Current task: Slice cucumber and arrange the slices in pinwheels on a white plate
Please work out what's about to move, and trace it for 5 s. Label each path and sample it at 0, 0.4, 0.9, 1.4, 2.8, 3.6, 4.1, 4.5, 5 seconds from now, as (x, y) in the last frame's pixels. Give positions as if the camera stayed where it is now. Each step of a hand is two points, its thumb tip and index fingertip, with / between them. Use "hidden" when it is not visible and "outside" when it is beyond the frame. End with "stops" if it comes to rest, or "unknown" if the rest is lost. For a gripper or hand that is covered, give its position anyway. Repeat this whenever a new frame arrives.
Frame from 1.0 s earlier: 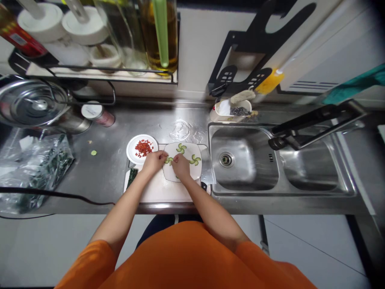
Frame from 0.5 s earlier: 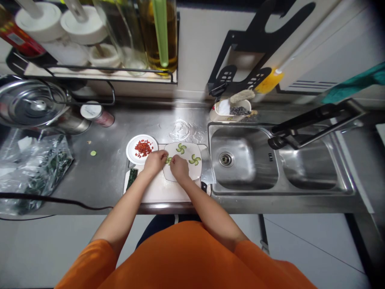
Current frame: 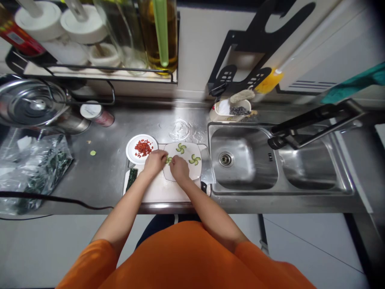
left hand: (165, 157)/(169, 156) (149, 156)/(151, 154) (136, 159)/(135, 157) (145, 153)/(145, 151) (167, 161)/(169, 160) (169, 161)/(169, 157) (152, 156)/(151, 153) (140, 152)/(139, 149) (141, 151)/(141, 151)
right hand: (172, 162)/(172, 162) (183, 168)/(181, 168) (192, 182)/(190, 183) stops

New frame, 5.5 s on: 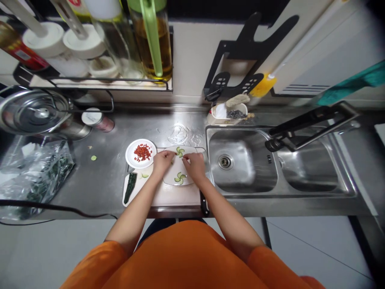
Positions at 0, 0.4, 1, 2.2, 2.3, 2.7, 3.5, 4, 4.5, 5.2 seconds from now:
right hand: (184, 158)/(183, 158) (183, 153)/(181, 153) (183, 151)/(182, 153) (181, 152)/(181, 154) (180, 153)/(180, 155) (179, 153)/(179, 155) (183, 151)/(182, 154) stops

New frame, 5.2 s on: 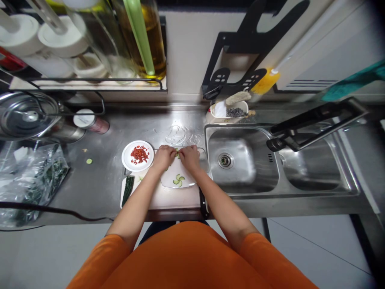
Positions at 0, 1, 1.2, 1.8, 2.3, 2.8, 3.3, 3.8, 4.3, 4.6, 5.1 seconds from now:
left hand: (174, 152)/(175, 153) (176, 153)/(176, 153) (176, 153)/(176, 153) (175, 152)/(176, 152) (172, 154)/(173, 152) (141, 155)/(140, 155) (143, 156)/(145, 156) (189, 165)/(190, 165) (190, 165)/(192, 165) stops
right hand: (180, 151)/(180, 154) (181, 152)/(180, 153) (181, 152)/(180, 153) (181, 152)/(180, 154) (182, 152)/(181, 153) (184, 154)/(182, 156) (188, 156)/(186, 157) (197, 165)/(195, 164) (195, 166)/(193, 166) stops

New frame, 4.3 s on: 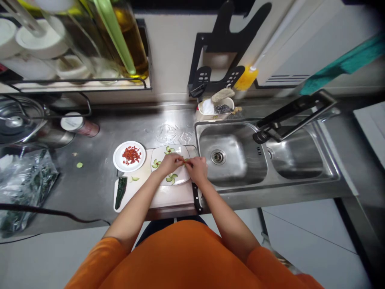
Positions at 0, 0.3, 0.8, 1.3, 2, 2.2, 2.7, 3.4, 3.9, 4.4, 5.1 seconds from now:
left hand: (181, 161)/(184, 161) (181, 161)/(184, 160) (180, 161)/(184, 159) (180, 162)/(184, 160) (181, 161)/(184, 160) (181, 162)/(184, 161) (182, 162)/(185, 160) (182, 162)/(185, 161) (182, 162)/(185, 159) (145, 157)/(145, 156) (123, 157)/(123, 154)

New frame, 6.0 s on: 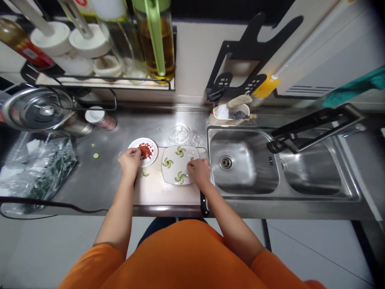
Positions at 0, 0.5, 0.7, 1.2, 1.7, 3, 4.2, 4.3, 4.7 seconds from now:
small red chili piece: hidden (165, 156) (176, 164) (179, 165) (186, 174) (183, 175) (180, 177) stops
left hand: (139, 150)/(140, 150) (162, 157)/(162, 156) (176, 163)/(177, 163) (179, 164)/(179, 164) (180, 177)/(182, 177) (179, 174)/(179, 171) (157, 172)/(156, 168) (161, 175)/(160, 170) (168, 177)/(167, 173)
right hand: (190, 165)/(188, 166) (183, 165)/(180, 165) (179, 166)/(177, 167) (180, 167)/(179, 168) (191, 174)/(188, 176) (187, 175)/(183, 177) (203, 175)/(200, 171) stops

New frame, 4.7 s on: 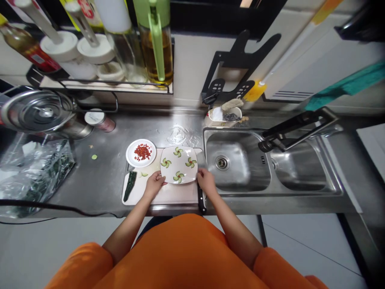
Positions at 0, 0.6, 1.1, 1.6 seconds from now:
right hand: (199, 174)/(196, 171) (199, 173)/(196, 171) (194, 172)/(196, 170) (191, 178)/(193, 170)

